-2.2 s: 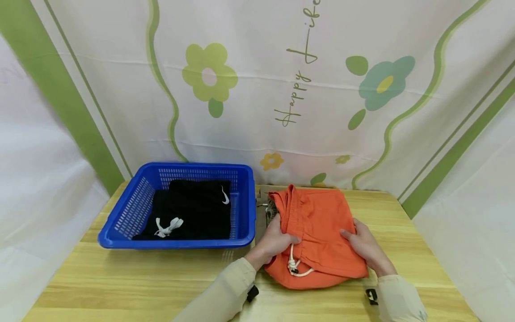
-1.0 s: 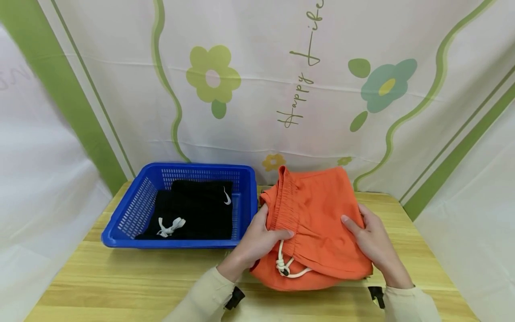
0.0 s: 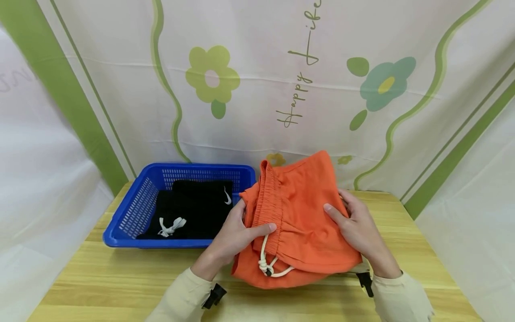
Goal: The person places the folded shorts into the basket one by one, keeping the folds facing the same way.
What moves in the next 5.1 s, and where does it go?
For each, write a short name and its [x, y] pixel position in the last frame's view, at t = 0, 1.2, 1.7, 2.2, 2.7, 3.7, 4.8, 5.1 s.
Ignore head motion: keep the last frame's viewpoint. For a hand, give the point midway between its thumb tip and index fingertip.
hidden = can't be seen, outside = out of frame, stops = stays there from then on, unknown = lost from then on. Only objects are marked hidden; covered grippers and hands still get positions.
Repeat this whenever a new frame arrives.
orange folded shorts: [296, 220] [269, 214] [253, 210] [233, 206] [215, 200] [197, 198] [193, 203] [192, 203]
left hand: [271, 209] [245, 208] [225, 204] [208, 198] [188, 188] [167, 182] [155, 194] [155, 194]
right hand: [324, 197] [301, 196] [289, 190] [271, 187] [254, 186] [233, 196] [229, 202] [229, 203]

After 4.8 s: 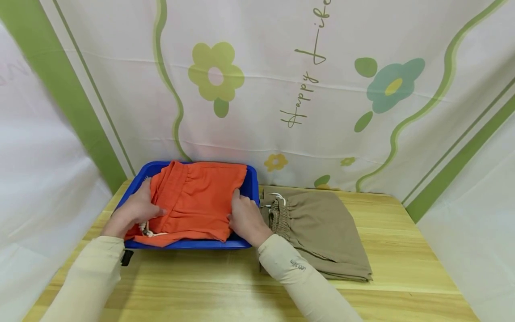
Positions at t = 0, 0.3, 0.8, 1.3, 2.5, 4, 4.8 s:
left hand: [154, 194] [155, 194] [176, 205] [176, 212] [173, 212] [193, 194] [210, 191]
right hand: [230, 203] [230, 204] [213, 210] [211, 210] unknown

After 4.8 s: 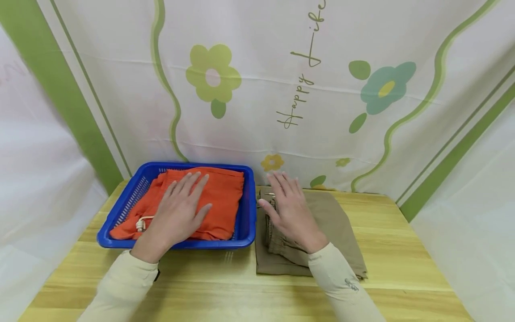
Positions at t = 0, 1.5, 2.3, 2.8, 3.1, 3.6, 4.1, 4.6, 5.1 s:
left hand: [208, 191] [261, 206] [284, 219] [293, 226] [298, 234] [293, 233] [279, 230] [275, 227] [269, 226]
right hand: [264, 189] [319, 206] [332, 216] [338, 219] [340, 222] [345, 228] [345, 234] [337, 239] [338, 239]

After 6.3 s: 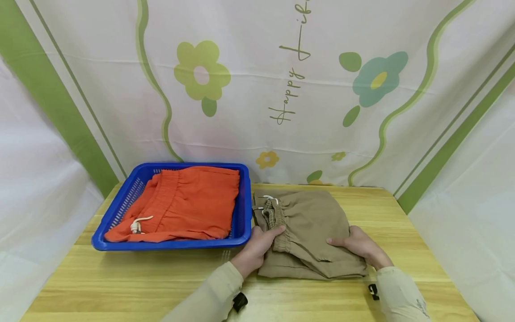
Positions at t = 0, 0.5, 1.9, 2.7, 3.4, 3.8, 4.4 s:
khaki folded shorts: [307, 234] [310, 237] [315, 230] [309, 222] [299, 215] [286, 211] [262, 204]
left hand: [273, 227] [276, 230] [282, 213] [273, 204] [257, 201] [245, 199] [220, 185]
right hand: [335, 240] [334, 234] [343, 214] [343, 205] [333, 199] [323, 195] [302, 188]

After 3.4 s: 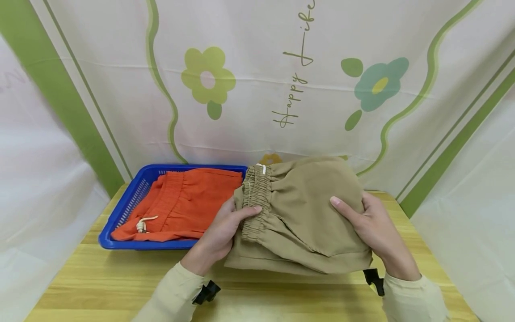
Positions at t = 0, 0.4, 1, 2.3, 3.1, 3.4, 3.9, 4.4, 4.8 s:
khaki folded shorts: [301, 215] [289, 211] [266, 204] [217, 191] [206, 190] [202, 193] [196, 197] [192, 204] [190, 204]
left hand: [260, 202] [248, 199] [225, 186] [179, 171] [169, 170] [166, 172] [158, 176] [152, 182] [145, 187]
right hand: [335, 201] [325, 196] [304, 189] [254, 179] [243, 178] [240, 181] [234, 186] [235, 194] [233, 195]

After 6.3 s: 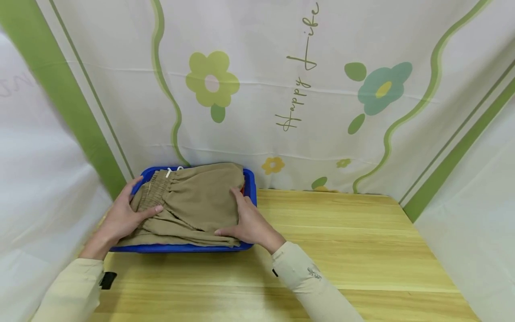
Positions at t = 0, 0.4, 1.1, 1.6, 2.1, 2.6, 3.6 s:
left hand: [149, 191] [156, 195] [157, 203] [159, 212] [159, 212] [159, 205] [179, 192]
right hand: [221, 209] [224, 211] [219, 217] [218, 216] [219, 220] [226, 220] [219, 187]

